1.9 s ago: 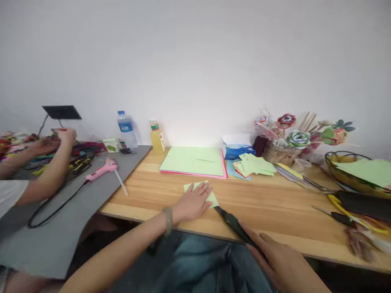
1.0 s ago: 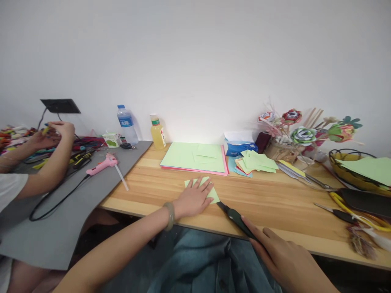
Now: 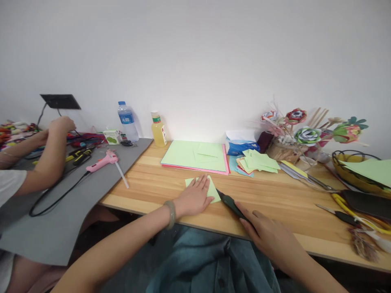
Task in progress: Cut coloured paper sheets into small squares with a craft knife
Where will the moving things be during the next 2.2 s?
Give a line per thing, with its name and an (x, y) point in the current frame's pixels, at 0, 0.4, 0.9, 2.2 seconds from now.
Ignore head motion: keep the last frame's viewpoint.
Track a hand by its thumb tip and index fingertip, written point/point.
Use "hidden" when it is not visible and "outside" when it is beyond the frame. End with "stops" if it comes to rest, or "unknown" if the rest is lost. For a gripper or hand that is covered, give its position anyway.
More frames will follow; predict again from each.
dark green craft knife: (237, 212) (233, 202) (228, 190) (294, 208)
small light green paper: (206, 188) (208, 189) (208, 189) (165, 171)
left hand: (214, 197)/(210, 180) (214, 198)/(210, 179) (215, 198)/(210, 180) (185, 180)/(189, 166)
right hand: (245, 219)/(237, 201) (238, 208)/(231, 193) (233, 196)/(227, 183) (237, 236)/(230, 216)

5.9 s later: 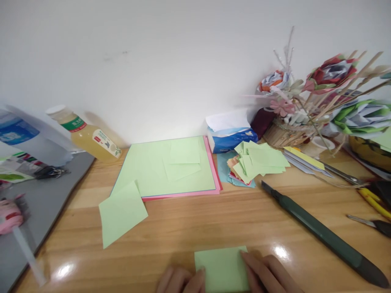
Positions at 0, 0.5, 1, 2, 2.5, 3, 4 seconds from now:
dark green craft knife: (320, 231) (320, 231) (320, 231) (320, 231) (320, 231) (307, 220) outside
small light green paper: hidden (228, 272) (227, 277) hidden hidden (192, 249) (200, 268)

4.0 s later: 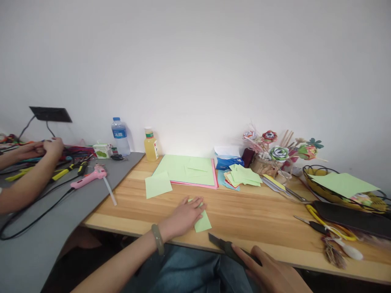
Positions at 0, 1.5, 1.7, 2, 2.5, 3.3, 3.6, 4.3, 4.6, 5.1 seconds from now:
dark green craft knife: (237, 256) (236, 252) (237, 252) (236, 251) (236, 249) (230, 238) (226, 228) (217, 209) (244, 212) (268, 225)
small light green paper: (201, 218) (203, 218) (203, 218) (203, 218) (204, 218) (203, 217) (204, 216) (204, 215) (200, 212) (224, 179)
right hand: (260, 269)/(234, 247) (261, 266)/(233, 243) (260, 264)/(233, 241) (251, 261)/(231, 240) (251, 259)/(232, 239) (241, 243)/(225, 227) (232, 233)/(220, 217) (222, 212)/(214, 200) (248, 218)/(242, 201) (271, 238)/(265, 214)

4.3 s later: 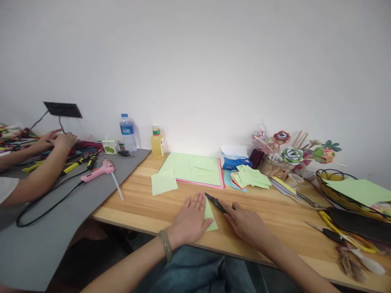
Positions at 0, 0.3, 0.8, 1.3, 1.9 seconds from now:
dark green craft knife: (224, 210) (253, 215) (276, 230) (288, 230) (297, 227)
small light green paper: (164, 182) (164, 182) (164, 182) (167, 182) (216, 219)
small light green paper: (210, 216) (205, 213) (231, 180) (247, 176) hidden
left hand: (213, 218)/(206, 197) (200, 208)/(202, 192) (228, 179)/(221, 181) (187, 180)/(185, 173) (218, 267)/(226, 237)
right hand: (228, 214)/(221, 201) (257, 222)/(249, 204) (282, 244)/(275, 219) (293, 236)/(288, 218) (228, 265)/(220, 230)

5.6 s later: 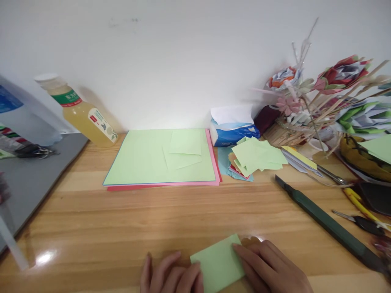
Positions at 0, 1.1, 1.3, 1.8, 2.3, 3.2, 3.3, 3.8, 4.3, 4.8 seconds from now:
small light green paper: (219, 264) (218, 265) (218, 265) (219, 284) (221, 277) (224, 278) (226, 278) (230, 270) (209, 263) (211, 261)
right hand: (245, 261)/(234, 248) (245, 257)/(234, 249) (248, 257)/(236, 247) outside outside outside/(247, 292) outside outside/(252, 285) (293, 277)/(283, 244) (333, 233)/(318, 210)

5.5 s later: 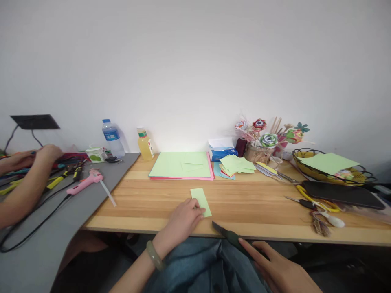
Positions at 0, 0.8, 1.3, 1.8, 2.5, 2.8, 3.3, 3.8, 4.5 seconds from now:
dark green craft knife: (243, 246) (238, 237) (239, 236) (237, 234) (234, 227) (232, 224) (227, 215) (221, 205) (238, 201)
left hand: (202, 215)/(206, 215) (205, 203)/(207, 191) (204, 202)/(207, 191) (208, 209)/(207, 191) (204, 205)/(207, 191) (206, 206)/(202, 189) (205, 205)/(201, 189) (205, 205)/(201, 187) (195, 200)/(199, 188)
right hand: (263, 264)/(237, 240) (261, 255)/(233, 234) (262, 252)/(234, 232) (257, 250)/(230, 230) (246, 238)/(227, 222) (245, 236)/(225, 219) (239, 226)/(221, 210) (227, 212)/(215, 200) (227, 205)/(221, 190)

